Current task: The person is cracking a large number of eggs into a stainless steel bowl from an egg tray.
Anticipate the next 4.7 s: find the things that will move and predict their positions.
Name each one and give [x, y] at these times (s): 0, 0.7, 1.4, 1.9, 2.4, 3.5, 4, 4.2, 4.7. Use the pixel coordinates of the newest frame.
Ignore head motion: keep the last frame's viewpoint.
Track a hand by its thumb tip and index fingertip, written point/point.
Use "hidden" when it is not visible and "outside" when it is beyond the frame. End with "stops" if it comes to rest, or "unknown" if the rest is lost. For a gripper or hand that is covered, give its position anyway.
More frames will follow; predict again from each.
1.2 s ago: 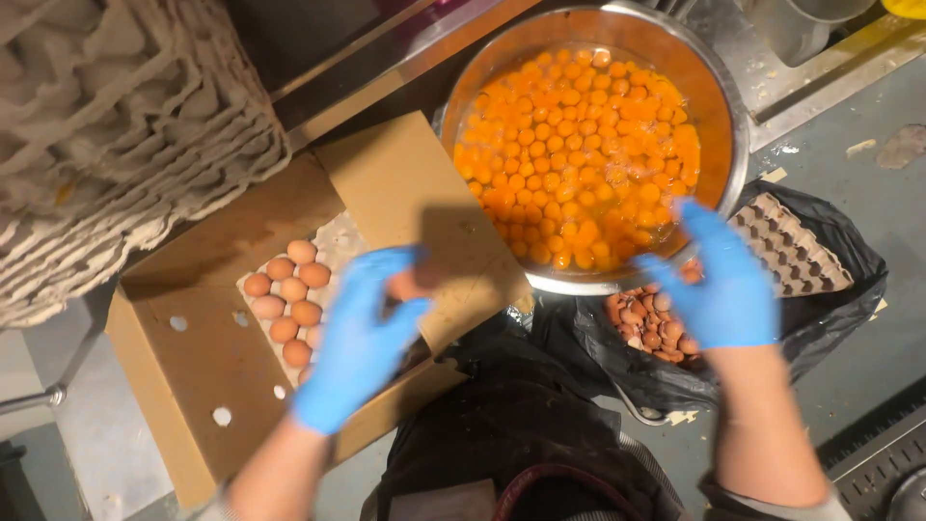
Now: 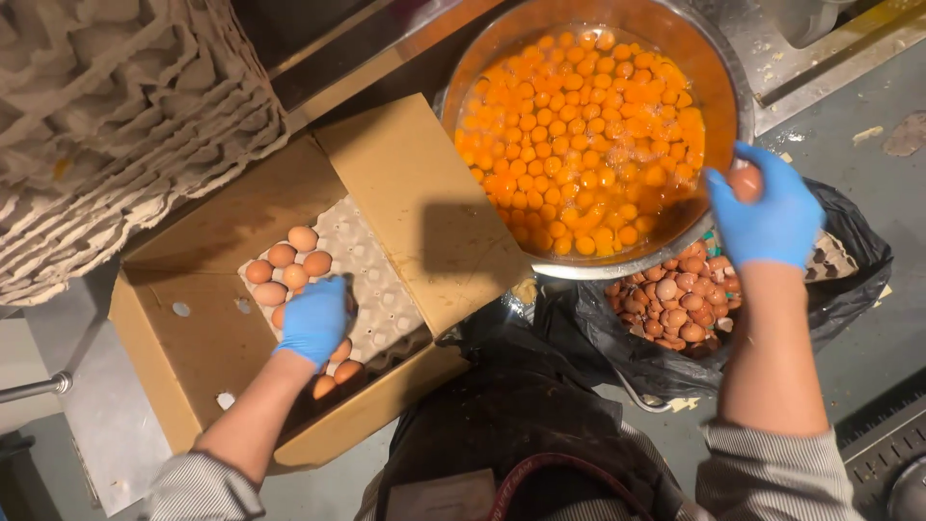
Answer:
brown egg: hidden [646, 244] [670, 165] hidden hidden hidden hidden hidden hidden
brown egg: hidden hidden hidden [464, 268] [670, 240] hidden hidden hidden hidden
brown egg: [317, 263] [317, 263] [317, 263] [317, 263] hidden [621, 236] [675, 196] [681, 173] hidden
left hand: [341, 307]/[341, 298] [406, 266]/[391, 244] [330, 316]/[330, 302] [464, 294]/[459, 233] [330, 258]/[320, 253] [509, 262]/[499, 206] [327, 239]/[323, 219] [320, 235]/[314, 228] [316, 246]/[311, 226]
right hand: [709, 183]/[742, 162] [632, 251]/[646, 231] [659, 168]/[676, 156] [576, 279]/[616, 204] [645, 244]/[675, 222] [595, 242]/[615, 206] [647, 201]/[680, 184] [654, 181]/[689, 170] [754, 289]/[783, 268]

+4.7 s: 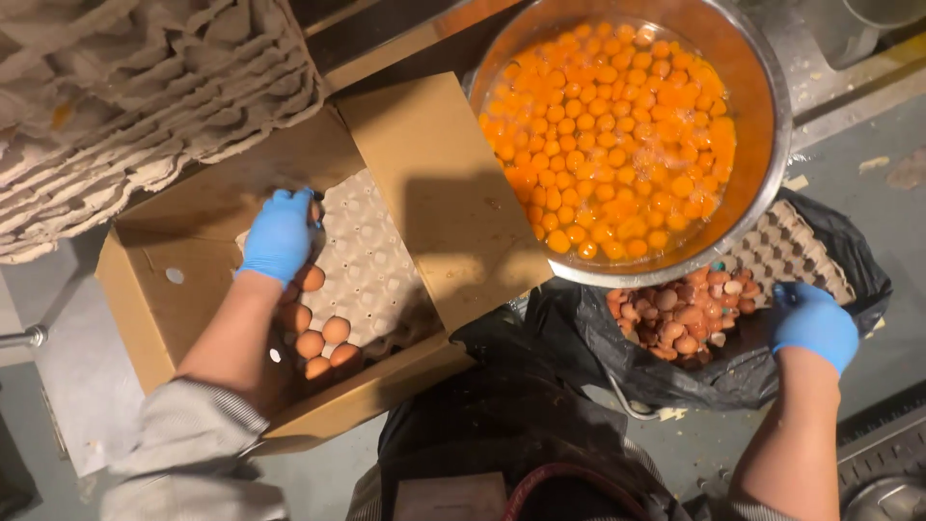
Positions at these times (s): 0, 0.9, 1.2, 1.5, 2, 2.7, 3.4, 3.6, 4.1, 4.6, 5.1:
brown egg: [313, 211] [659, 232] [648, 181] [783, 215] hidden hidden hidden hidden hidden hidden hidden
brown egg: [344, 356] hidden hidden hidden [346, 327] [663, 250] [751, 187] hidden hidden hidden hidden
brown egg: [336, 330] [336, 330] [336, 330] [336, 330] [336, 330] [336, 330] [330, 286] [327, 270] [659, 229] [666, 190] hidden
brown egg: [311, 278] [311, 278] [311, 278] [311, 278] [311, 278] [311, 278] [311, 278] [311, 278] [311, 278] [327, 247] [343, 216]
left hand: [316, 216]/[312, 194] [348, 338]/[367, 317] [362, 321]/[377, 304] [351, 322]/[379, 289] [344, 326]/[347, 316] [367, 258]/[357, 243] [333, 320]/[335, 293] [338, 288]/[340, 273] [446, 251]/[426, 207] [306, 258]/[298, 247] [362, 235]/[346, 206]
right hand: [763, 289]/[795, 269] [636, 238]/[673, 217] [630, 186]/[662, 170] [741, 209]/[775, 200] [752, 271]/[800, 250] [642, 250]/[668, 223] [715, 196]/[746, 177] [722, 260]/[775, 223] [628, 231]/[650, 214] [643, 188]/[674, 178] [702, 249]/[763, 200]

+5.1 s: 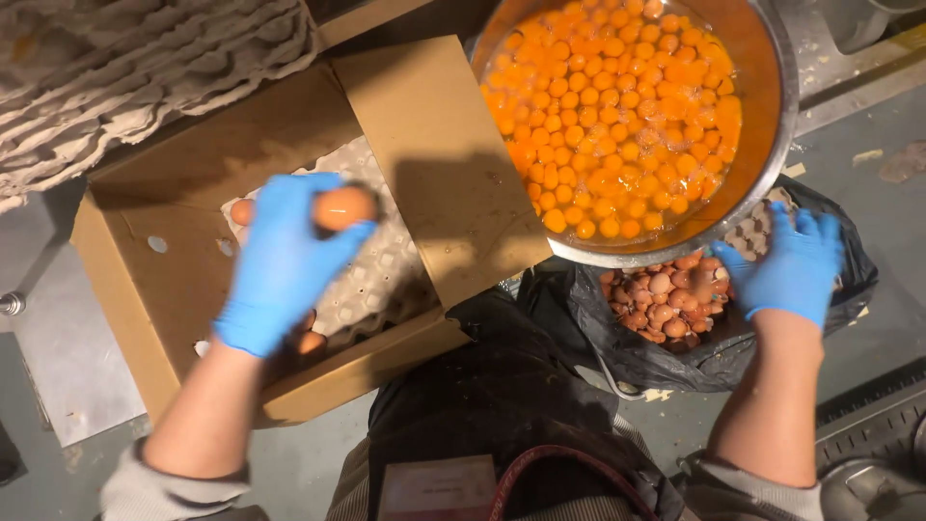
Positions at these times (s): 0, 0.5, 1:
brown egg: [343, 208] [667, 220] [691, 174]
left hand: [363, 229]/[346, 198] [408, 223]/[388, 185] [292, 208]/[294, 206]
right hand: [702, 252]/[765, 205] [641, 216]/[663, 193] [671, 179]/[698, 166]

